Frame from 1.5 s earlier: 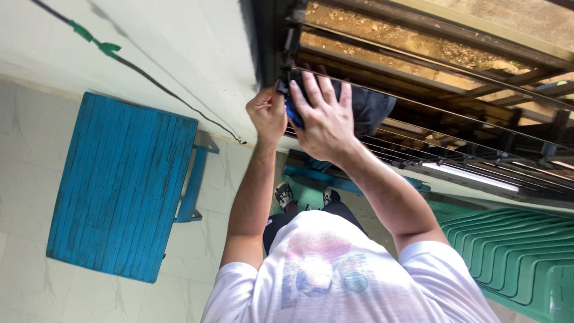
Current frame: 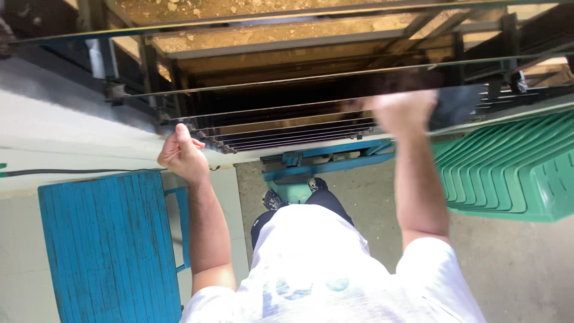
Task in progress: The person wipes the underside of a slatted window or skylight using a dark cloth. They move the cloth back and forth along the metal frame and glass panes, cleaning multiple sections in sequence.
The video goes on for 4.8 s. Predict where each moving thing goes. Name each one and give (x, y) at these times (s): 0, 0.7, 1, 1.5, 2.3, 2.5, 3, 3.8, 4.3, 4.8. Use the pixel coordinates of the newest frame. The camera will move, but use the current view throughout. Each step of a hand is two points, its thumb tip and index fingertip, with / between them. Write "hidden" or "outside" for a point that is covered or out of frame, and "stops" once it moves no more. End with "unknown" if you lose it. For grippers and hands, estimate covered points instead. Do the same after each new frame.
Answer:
dark cloth with blue trim: (446, 107) (345, 115) (238, 114) (259, 108) (254, 113) (244, 113) (467, 91) (377, 107) (406, 99) (257, 113)
left hand: (181, 128)/(195, 140) (185, 128)/(201, 137) (181, 127)/(193, 130) (186, 125)/(197, 127) (183, 120)/(193, 119) (184, 122)/(193, 122) (179, 122)/(190, 121) (192, 124)/(194, 120) (196, 121)/(199, 116) (192, 123)/(196, 118)
right hand: (373, 78)/(385, 71) (289, 142)/(281, 109) (170, 125)/(178, 110) (190, 107)/(213, 93) (218, 153)/(184, 115) (194, 148)/(175, 111) (426, 94)/(437, 72) (323, 98)/(318, 99) (346, 97)/(347, 95) (206, 132)/(200, 111)

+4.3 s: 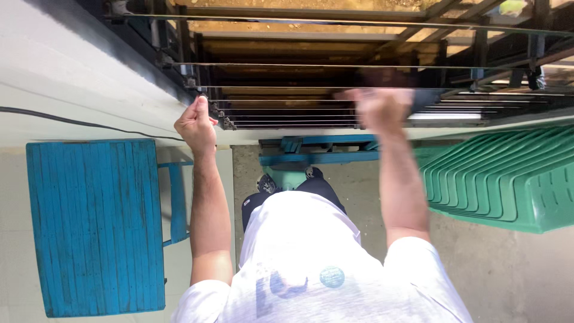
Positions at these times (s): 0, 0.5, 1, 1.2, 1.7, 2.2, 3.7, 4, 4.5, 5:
dark cloth with blue trim: (415, 99) (266, 96) (235, 100) (272, 102) (220, 102) (332, 105) (335, 116) (357, 119) (251, 119) (389, 117)
left hand: (202, 98)/(204, 93) (197, 99)/(202, 95) (192, 96)/(197, 91) (163, 99)/(169, 94) (128, 99)/(135, 93) (136, 100)/(142, 97) (209, 111)/(213, 110) stops
right hand: (357, 91)/(358, 90) (212, 109)/(207, 87) (224, 122)/(191, 86) (272, 116)/(244, 89) (221, 118)/(186, 99) (316, 116)/(308, 87) (304, 108)/(317, 122) (312, 117)/(314, 110) (215, 132)/(200, 110) (344, 104)/(347, 109)

